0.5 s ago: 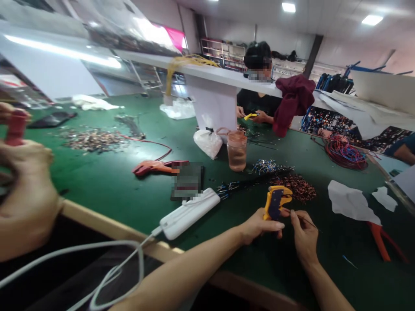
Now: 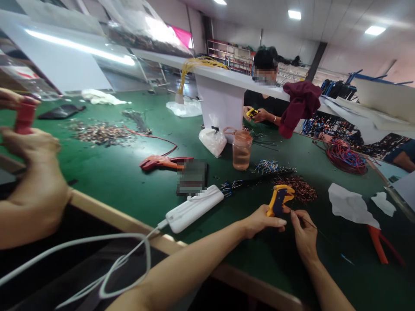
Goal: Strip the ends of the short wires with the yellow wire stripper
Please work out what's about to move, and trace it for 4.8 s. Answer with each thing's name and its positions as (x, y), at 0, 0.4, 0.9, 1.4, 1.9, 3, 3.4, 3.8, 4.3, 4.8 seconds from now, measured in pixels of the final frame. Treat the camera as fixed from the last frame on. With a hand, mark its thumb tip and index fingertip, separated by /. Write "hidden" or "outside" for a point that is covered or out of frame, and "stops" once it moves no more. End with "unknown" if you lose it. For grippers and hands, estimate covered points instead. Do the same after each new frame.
short black wire with blue tip: (316, 229) (314, 234) (315, 232) (313, 233) (314, 234) (314, 234) (316, 237) (316, 236) (319, 237) (325, 241)
left hand: (288, 226)/(290, 214) (284, 218)/(286, 209) (283, 218)/(286, 210) (282, 217)/(286, 210) (281, 216)/(285, 210) (282, 219)/(286, 214) (282, 221)/(287, 215) (283, 222)/(287, 216) (283, 221)/(287, 214) (283, 226)/(286, 215)

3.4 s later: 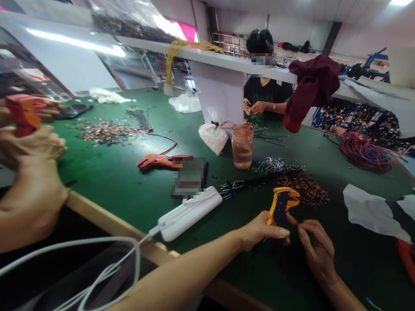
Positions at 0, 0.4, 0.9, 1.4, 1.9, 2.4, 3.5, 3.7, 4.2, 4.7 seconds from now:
yellow and navy wire stripper: (281, 208) (281, 209) (280, 207) (281, 210) (283, 216) (285, 218) (278, 209) (280, 213) (275, 205) (285, 221)
short black wire with blue tip: (331, 256) (331, 255) (335, 256) (344, 264) (342, 272) (336, 279) (329, 248) (330, 248) (324, 235) (335, 228)
left hand: (289, 237)/(294, 225) (290, 237)/(295, 226) (290, 237)/(295, 223) (289, 242)/(294, 224) (294, 250)/(297, 231) (298, 254)/(295, 242) (294, 232)/(288, 225) (295, 235)/(289, 231) (293, 228)/(286, 221) (296, 255)/(294, 244)
right hand: (300, 229)/(298, 232) (301, 229)/(298, 231) (305, 226)/(302, 228) (309, 229)/(306, 232) (309, 230)/(305, 235) (300, 232)/(297, 237) (295, 232)/(295, 239) (295, 233)/(295, 241) (299, 228)/(297, 234) (319, 220)/(317, 224)

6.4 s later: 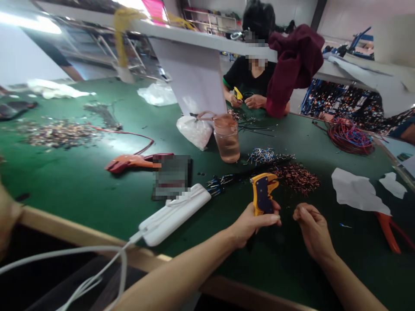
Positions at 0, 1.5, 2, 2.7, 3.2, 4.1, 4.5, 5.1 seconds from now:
yellow and navy wire stripper: (263, 196) (257, 192) (267, 205) (275, 198) (273, 197) (272, 194) (279, 205) (283, 210)
short black wire with blue tip: (318, 215) (308, 217) (290, 242) (297, 241) (294, 239) (351, 239) (332, 254) (326, 265)
left hand: (279, 219)/(277, 209) (279, 212)/(274, 203) (279, 234)/(285, 220) (272, 227)/(289, 213) (274, 223)/(287, 215) (276, 223)/(282, 207) (283, 239)/(288, 220) (290, 242)/(286, 235)
right hand: (300, 208)/(299, 217) (290, 219)/(287, 226) (275, 262)/(271, 270) (281, 252)/(277, 260) (274, 252)/(270, 255) (316, 212)/(311, 213) (306, 218)/(301, 216) (300, 226)/(294, 221)

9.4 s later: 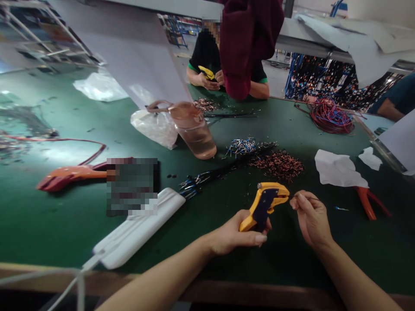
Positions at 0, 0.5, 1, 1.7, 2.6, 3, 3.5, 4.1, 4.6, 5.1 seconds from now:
yellow and navy wire stripper: (263, 207) (260, 203) (258, 198) (262, 203) (257, 196) (263, 206) (265, 209) (265, 212) (249, 193) (251, 192)
short black wire with blue tip: (313, 200) (312, 200) (326, 221) (310, 249) (321, 208) (318, 202) (315, 201) (313, 200) (315, 202) (309, 219)
left hand: (265, 242)/(267, 233) (268, 232)/(260, 230) (264, 233)/(269, 214) (271, 235)/(271, 218) (260, 230)/(270, 217) (261, 244)/(275, 227) (265, 245)/(273, 232) (272, 240)/(261, 242) (259, 226)/(266, 215) (258, 223)/(269, 203)
right hand: (297, 195)/(296, 202) (295, 194)/(295, 204) (291, 202)/(289, 208) (280, 215)/(278, 221) (297, 199)/(293, 205) (297, 195)/(293, 201) (293, 196)/(290, 204) (295, 197)/(293, 205) (292, 194)/(292, 205) (280, 206)/(278, 210)

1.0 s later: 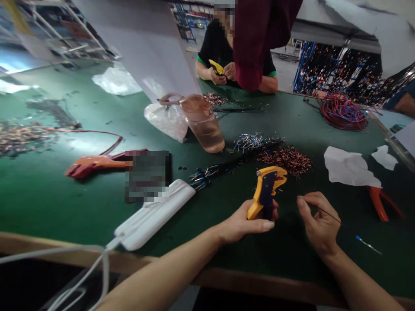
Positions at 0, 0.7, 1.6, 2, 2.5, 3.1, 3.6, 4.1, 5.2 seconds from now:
yellow and navy wire stripper: (266, 193) (270, 198) (265, 191) (271, 201) (273, 204) (272, 207) (258, 187) (259, 187) (270, 199)
short black wire with blue tip: (337, 219) (319, 246) (331, 206) (327, 200) (325, 199) (323, 198) (324, 200) (317, 217) (326, 222)
left hand: (273, 228)/(276, 209) (280, 230)/(278, 213) (268, 225)/(277, 212) (270, 238)/(282, 222) (273, 239)/(281, 227) (279, 235)/(268, 236) (268, 220)/(274, 211) (266, 218)/(277, 199) (277, 234)/(280, 215)
right hand: (299, 199)/(297, 204) (288, 211)/(287, 216) (306, 195)/(302, 202) (306, 192)/(301, 198) (302, 193)/(298, 201) (303, 193)/(301, 202) (300, 190)/(299, 201) (287, 202)/(285, 206) (289, 204)/(287, 214)

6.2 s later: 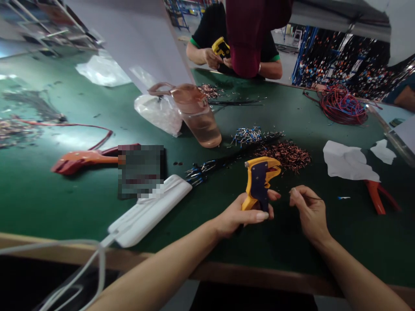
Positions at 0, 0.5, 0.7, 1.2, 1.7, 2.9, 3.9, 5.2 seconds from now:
yellow and navy wire stripper: (259, 184) (265, 187) (262, 185) (269, 192) (271, 197) (267, 192) (269, 195) (271, 199)
short black wire with blue tip: (316, 198) (308, 197) (307, 193) (316, 185) (311, 188) (316, 188) (316, 223) (318, 190)
left hand: (266, 219)/(275, 200) (270, 220)/(277, 206) (270, 217)/(277, 204) (270, 227)/(279, 214) (271, 232)/(278, 219) (274, 220)/(271, 216) (278, 229)/(277, 215) (267, 237)/(282, 219)
right hand: (292, 189)/(292, 202) (283, 195)/(282, 203) (285, 196)/(285, 199) (312, 183)/(310, 189) (303, 183)/(301, 192) (303, 183)/(301, 193) (288, 205)/(283, 209) (305, 187)/(300, 194)

